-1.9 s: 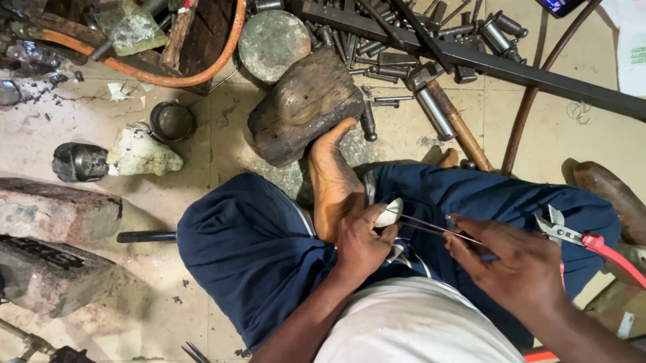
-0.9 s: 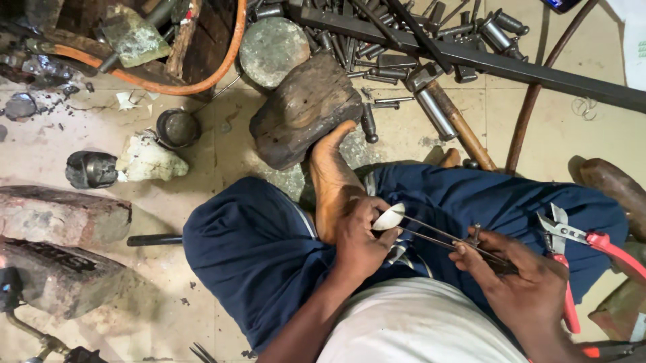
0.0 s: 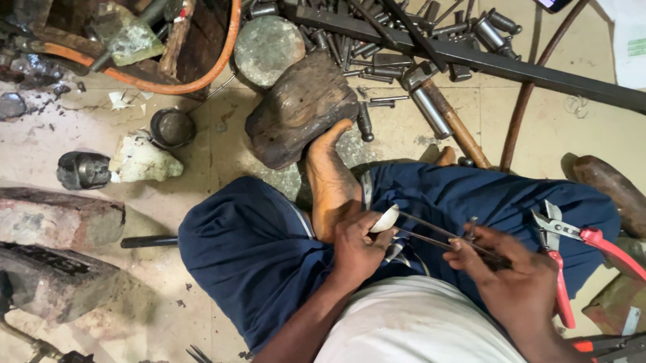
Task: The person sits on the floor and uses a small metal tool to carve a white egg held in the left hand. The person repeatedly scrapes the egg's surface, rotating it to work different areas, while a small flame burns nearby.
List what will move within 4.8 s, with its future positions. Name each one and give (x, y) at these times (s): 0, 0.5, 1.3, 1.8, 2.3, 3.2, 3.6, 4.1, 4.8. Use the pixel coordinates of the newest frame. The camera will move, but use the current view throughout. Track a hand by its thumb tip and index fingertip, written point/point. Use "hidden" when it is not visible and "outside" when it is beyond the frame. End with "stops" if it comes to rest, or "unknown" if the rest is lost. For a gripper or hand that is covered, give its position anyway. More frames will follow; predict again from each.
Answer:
metal spring dividers: (454, 240) (459, 234) (455, 234) (476, 233) (456, 244) (453, 243) (447, 245) (451, 242) (461, 234)
left hand: (394, 229)/(388, 219) (395, 228)/(389, 218) (395, 226)/(388, 202) (397, 225)/(384, 199) (395, 226)/(388, 198) (398, 228)/(388, 206) stops
right hand: (462, 246)/(467, 230) (467, 236)/(470, 222) (464, 231)/(463, 227) (487, 239)/(493, 223) (467, 252)/(470, 235) (459, 250)/(467, 230) (452, 253)/(460, 235) (459, 249)/(465, 231) (472, 236)/(474, 225)

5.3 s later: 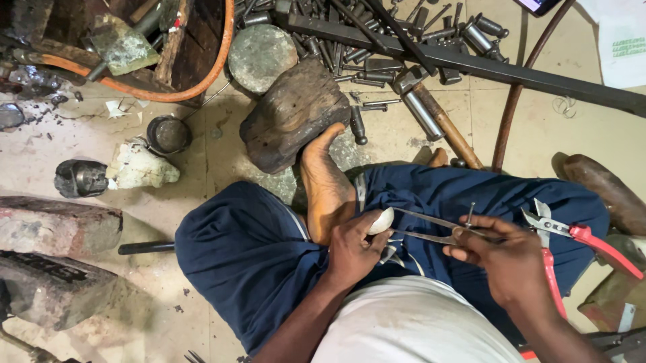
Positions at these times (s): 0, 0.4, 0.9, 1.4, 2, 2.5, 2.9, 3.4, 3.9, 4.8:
metal spring dividers: (452, 233) (465, 227) (450, 240) (441, 244) (441, 245) (436, 249) (449, 234) (437, 248) (447, 237) (444, 242)
left hand: (390, 231)/(382, 210) (392, 223)/(381, 199) (378, 220)/(375, 199) (376, 225)/(378, 206) (385, 232)/(379, 206) (387, 234)/(378, 202) (388, 232)/(382, 206) (387, 234)/(382, 211) (386, 234)/(378, 202) (376, 231)/(362, 200)
right hand: (463, 232)/(462, 224) (477, 229)/(479, 219) (466, 249)/(471, 233) (451, 250)/(454, 233) (450, 255)/(455, 237) (441, 255)/(451, 236) (457, 236)/(461, 222) (443, 254)/(452, 235) (458, 234)/(456, 229) (455, 249)/(459, 233)

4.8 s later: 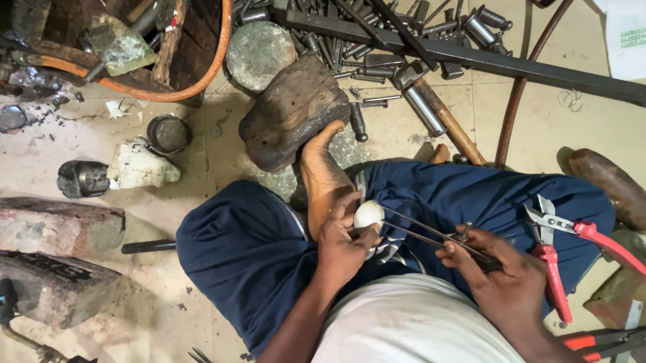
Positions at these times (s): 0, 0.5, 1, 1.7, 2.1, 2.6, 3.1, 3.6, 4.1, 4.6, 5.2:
white egg-like dome: (369, 216) (369, 217) (370, 217) (376, 224) (376, 224) (377, 225) (376, 225) (376, 230) (388, 231) (381, 240) (388, 194)
metal spring dividers: (444, 240) (438, 243) (439, 243) (432, 250) (447, 234) (428, 258) (448, 236) (476, 246) (486, 240) stops
red-handled metal snips: (561, 227) (561, 227) (561, 227) (561, 227) (561, 227) (561, 227) (561, 227) (561, 227) (561, 227) (561, 227) (586, 240)
left hand: (376, 229)/(361, 198) (378, 229)/(373, 208) (378, 231)/(372, 207) (384, 233)/(373, 194) (387, 236)/(376, 196) (379, 237)/(375, 196) (386, 234)/(379, 209) (385, 244)/(378, 230) (401, 251)/(398, 232) (386, 234)/(397, 227) (364, 170)/(399, 165)
right hand: (455, 247)/(460, 231) (448, 248)/(453, 233) (448, 248)/(452, 232) (436, 257)/(445, 241) (456, 234)/(460, 223) (438, 258)/(445, 246) (459, 234)/(454, 231) (482, 244)/(494, 234) (431, 278)/(433, 236) (519, 233)/(565, 186) (552, 252)/(618, 212)

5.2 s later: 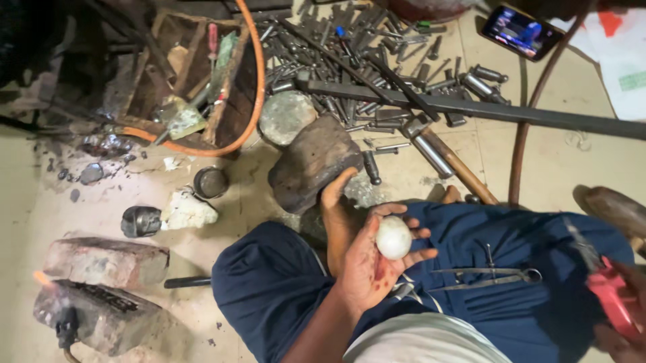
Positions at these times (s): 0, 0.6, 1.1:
red-handled metal snips: (608, 284) (476, 311) (474, 309)
left hand: (370, 215)/(401, 211) (367, 211)/(406, 219) (364, 210)/(408, 222)
right hand: (574, 297)/(638, 254) (472, 339)/(456, 290) (472, 342)/(453, 286)

